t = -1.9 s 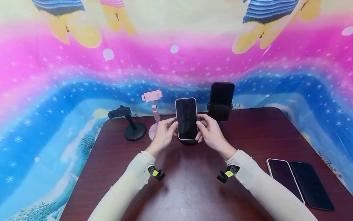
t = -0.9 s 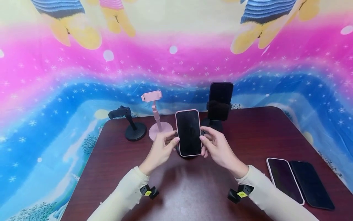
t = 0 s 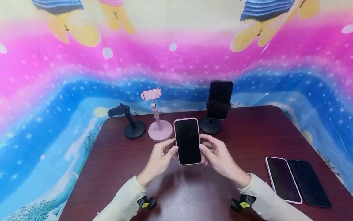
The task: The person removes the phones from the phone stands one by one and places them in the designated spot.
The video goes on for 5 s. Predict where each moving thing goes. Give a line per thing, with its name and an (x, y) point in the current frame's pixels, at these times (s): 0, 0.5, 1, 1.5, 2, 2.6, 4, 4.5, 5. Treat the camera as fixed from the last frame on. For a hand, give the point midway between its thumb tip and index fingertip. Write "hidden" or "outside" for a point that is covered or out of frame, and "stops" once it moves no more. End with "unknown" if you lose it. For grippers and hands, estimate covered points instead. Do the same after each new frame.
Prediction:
right hand: (200, 142) (200, 143) (200, 143) (194, 131) (188, 130) (188, 131) (189, 129) stops

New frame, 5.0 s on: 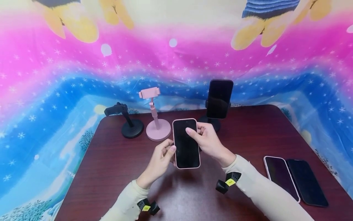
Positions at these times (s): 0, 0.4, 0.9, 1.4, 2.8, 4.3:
phone in a pink case: (186, 143) (187, 138) (188, 136) (188, 134) (189, 129) (204, 109)
black phone stand with round base: hidden hidden (189, 161) (189, 160) (190, 157) (190, 151)
right hand: (187, 130) (189, 125) (190, 121) (190, 120) (191, 114) (207, 95)

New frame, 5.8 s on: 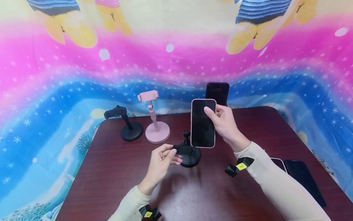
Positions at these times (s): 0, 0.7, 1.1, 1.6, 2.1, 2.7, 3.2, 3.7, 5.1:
phone in a pink case: (203, 123) (207, 127) (208, 129) (211, 132) (213, 134) (214, 137) (218, 141) (220, 142) (228, 150)
black phone stand with round base: (188, 150) (189, 151) (189, 150) (189, 150) (188, 151) (187, 151) (187, 151) (187, 150) (182, 141)
left hand: (179, 150) (180, 148) (182, 149) (182, 149) (182, 147) (182, 146) (182, 146) (181, 145) (175, 136)
right hand: (206, 109) (209, 113) (210, 115) (212, 117) (214, 120) (215, 124) (219, 128) (222, 128) (229, 137)

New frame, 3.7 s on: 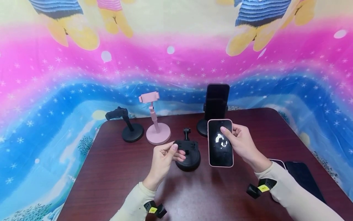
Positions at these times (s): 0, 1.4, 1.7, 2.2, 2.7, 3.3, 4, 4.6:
phone in a pink case: (221, 143) (228, 151) (230, 152) (231, 153) (235, 155) (240, 158) (245, 161) (248, 163)
black phone stand with round base: (188, 150) (183, 142) (182, 139) (181, 133) (180, 131) (180, 127) (181, 125) (181, 122)
left hand: (182, 146) (176, 137) (175, 133) (175, 129) (175, 123) (176, 120) (177, 116) (177, 113)
right hand: (222, 129) (229, 138) (230, 139) (233, 140) (236, 142) (241, 146) (246, 148) (249, 150)

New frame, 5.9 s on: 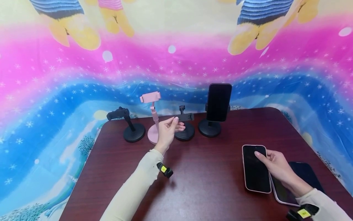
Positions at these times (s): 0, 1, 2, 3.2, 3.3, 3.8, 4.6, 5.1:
phone in a pink case: (256, 169) (259, 174) (260, 176) stops
left hand: (181, 117) (181, 117) (181, 118) (180, 118) (181, 118) (180, 118) (181, 120) (178, 125)
right hand: (257, 155) (258, 161) (266, 167) (267, 171) stops

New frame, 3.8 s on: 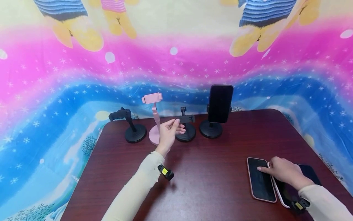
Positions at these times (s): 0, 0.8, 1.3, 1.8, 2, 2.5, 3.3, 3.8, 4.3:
left hand: (182, 119) (183, 121) (179, 126) (180, 131) (182, 133) (188, 134) (200, 132) (206, 130) (211, 125)
right hand: (269, 173) (269, 173) (269, 174) (262, 164) (255, 160) (245, 153) (236, 148) (232, 144) (231, 133)

